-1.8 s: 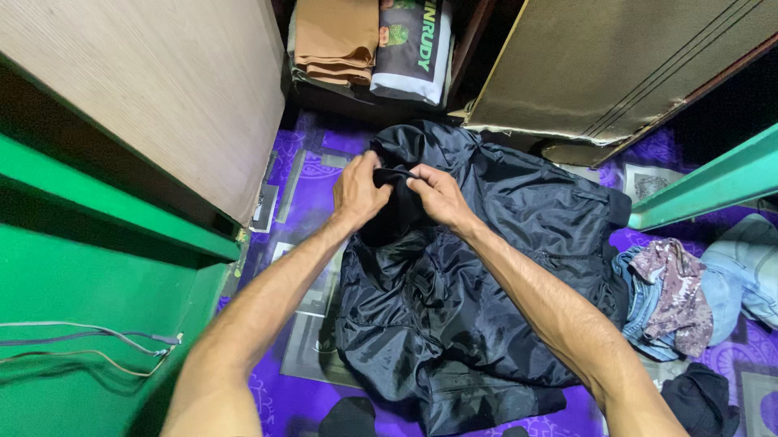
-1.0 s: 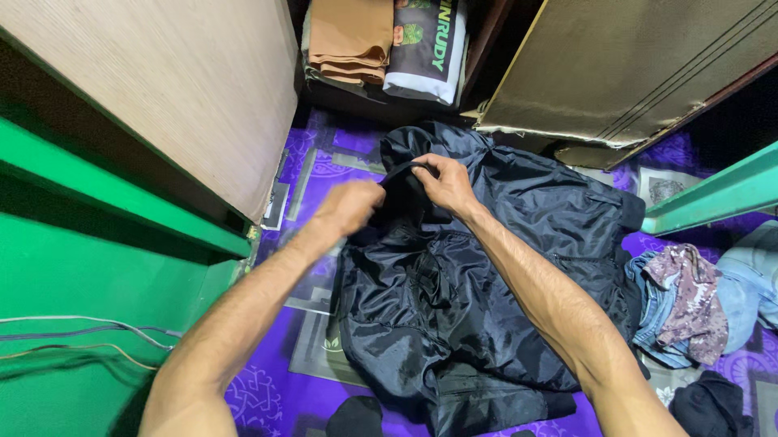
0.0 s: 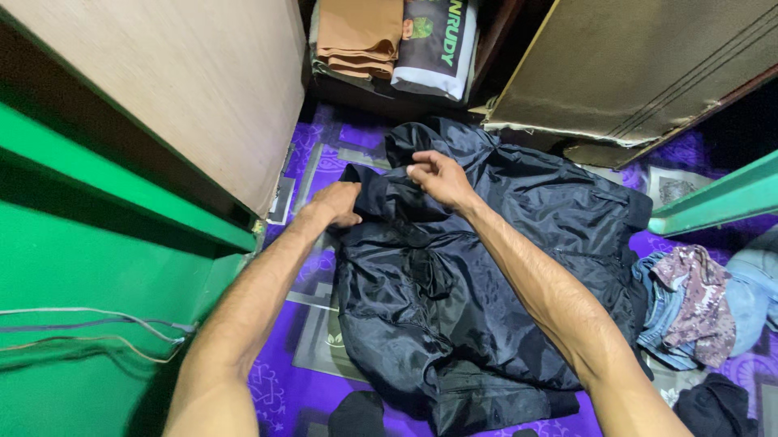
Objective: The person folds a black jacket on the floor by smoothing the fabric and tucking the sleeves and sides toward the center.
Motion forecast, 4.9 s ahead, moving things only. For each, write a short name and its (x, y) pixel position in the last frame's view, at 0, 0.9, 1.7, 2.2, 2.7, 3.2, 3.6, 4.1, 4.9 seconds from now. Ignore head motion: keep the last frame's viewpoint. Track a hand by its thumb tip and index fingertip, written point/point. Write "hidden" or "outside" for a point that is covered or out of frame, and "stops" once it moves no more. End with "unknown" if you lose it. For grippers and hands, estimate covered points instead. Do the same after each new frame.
black jacket: (486, 269) (474, 267) (467, 261) (431, 255) (442, 264) (451, 264) (448, 260) (429, 256) (437, 259)
left hand: (354, 220)/(353, 197) (350, 225)/(345, 221) (458, 261)/(468, 228) (419, 258)/(427, 222) (507, 271)/(506, 240) (535, 262)/(524, 256) (553, 279)/(554, 265) (527, 292)/(528, 282) (525, 322)/(523, 312)
right hand: (412, 172)/(414, 159) (498, 255)/(504, 243) (562, 264)/(564, 251) (522, 263)/(525, 249) (555, 279)/(557, 272) (598, 284)/(595, 270) (569, 292)/(568, 282) (576, 251)/(580, 259) (567, 241)/(579, 245)

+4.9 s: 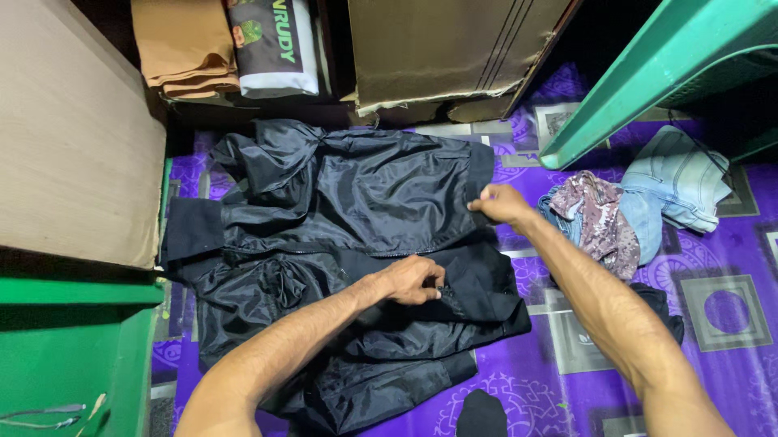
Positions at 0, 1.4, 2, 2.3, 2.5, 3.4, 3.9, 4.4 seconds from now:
left hand: (436, 297)/(434, 287) (436, 213)/(434, 204) (437, 212)/(433, 206) (438, 209)/(433, 205) (437, 211)/(433, 205) (432, 197)/(422, 195) (428, 204)/(425, 202) (426, 205)/(419, 203)
right hand: (469, 207)/(481, 207) (453, 208)/(451, 202) (455, 198)/(459, 197) (451, 210)/(452, 192) (445, 218)/(445, 204) (450, 203)/(443, 202) (450, 204)/(444, 210) (442, 207)/(443, 215)

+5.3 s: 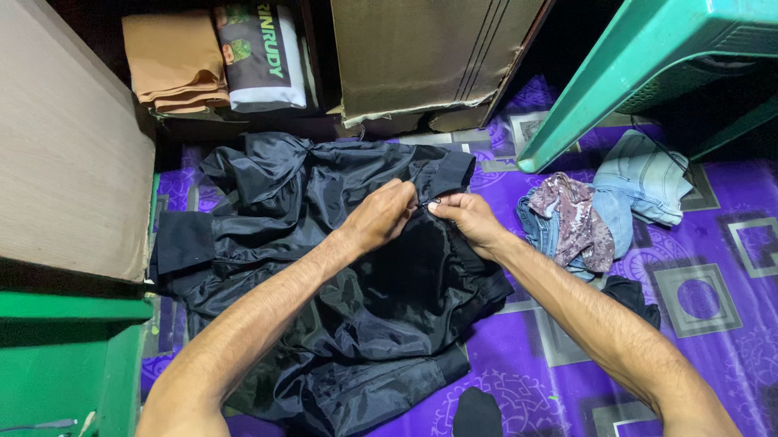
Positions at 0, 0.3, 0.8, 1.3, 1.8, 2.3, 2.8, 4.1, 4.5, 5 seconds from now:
left hand: (409, 211)/(408, 203) (407, 214)/(408, 207) (411, 214)/(415, 206) (444, 219)/(417, 212) (419, 212)/(411, 217) (415, 212)/(408, 217) (423, 210)/(418, 215) (444, 219)/(434, 222) (430, 210)/(428, 205) (436, 225)/(431, 222)
right hand: (434, 208)/(432, 210) (429, 211)/(427, 213) (438, 190)/(438, 206) (448, 191)/(441, 206) (448, 192)/(445, 213) (439, 194)/(443, 216) (452, 180)/(426, 201) (453, 215)/(452, 206) (458, 206)/(454, 207) (449, 210)/(448, 209)

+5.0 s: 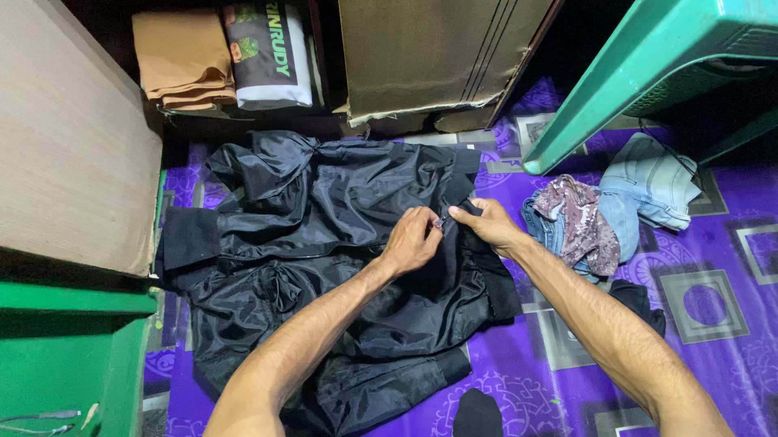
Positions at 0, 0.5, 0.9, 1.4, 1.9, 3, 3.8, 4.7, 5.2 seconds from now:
left hand: (439, 227)/(435, 223) (446, 210)/(435, 215) (445, 204)/(433, 208) (446, 204)/(434, 204) (441, 207)/(435, 210) (440, 216)/(437, 219) (439, 213)/(428, 218) stops
right hand: (453, 212)/(452, 210) (454, 196)/(459, 205) (453, 194)/(460, 194) (461, 194)/(461, 197) (461, 212)/(459, 207) (456, 209)/(455, 213) (457, 205)/(468, 224) (454, 196)/(477, 224) (448, 213)/(446, 210)

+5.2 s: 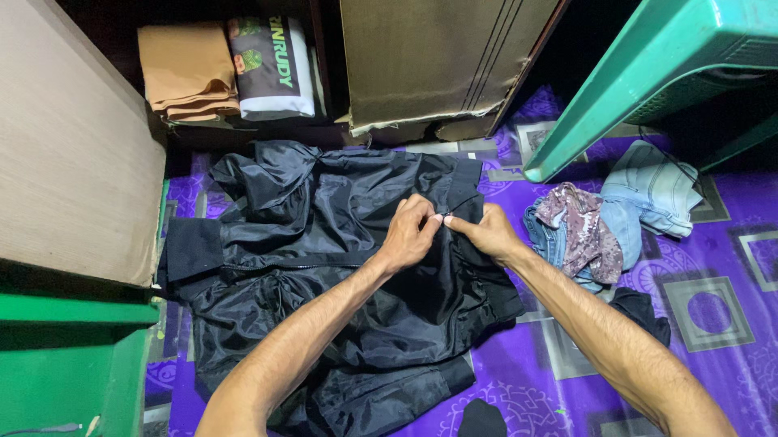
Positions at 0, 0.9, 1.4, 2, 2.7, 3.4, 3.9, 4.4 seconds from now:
right hand: (448, 221)/(447, 218) (455, 213)/(483, 234) (461, 224)/(460, 219) (455, 225)/(455, 218) (458, 213)/(454, 212) (457, 207)/(458, 216) (457, 209)/(457, 222) (453, 224)/(450, 213)

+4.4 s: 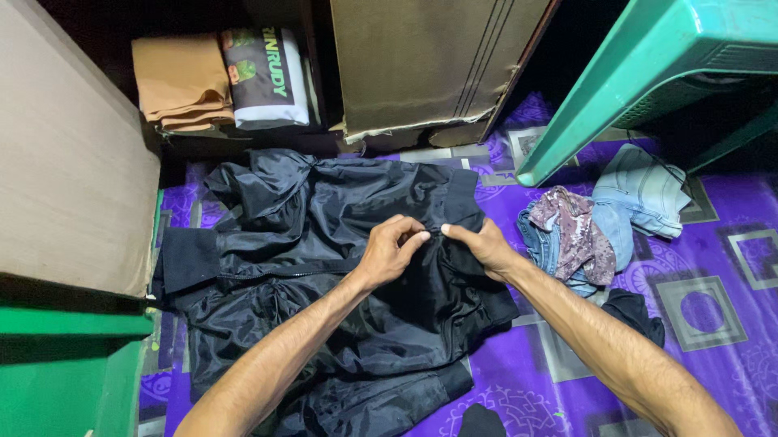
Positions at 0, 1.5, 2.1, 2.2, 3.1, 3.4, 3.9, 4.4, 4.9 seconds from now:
right hand: (448, 230)/(444, 219) (447, 225)/(449, 238) (450, 224)/(443, 224) (447, 224)/(442, 225) (443, 225)/(468, 240) (450, 229)/(444, 230) (446, 235)/(441, 226) (450, 237)/(441, 232) (459, 230)/(449, 235)

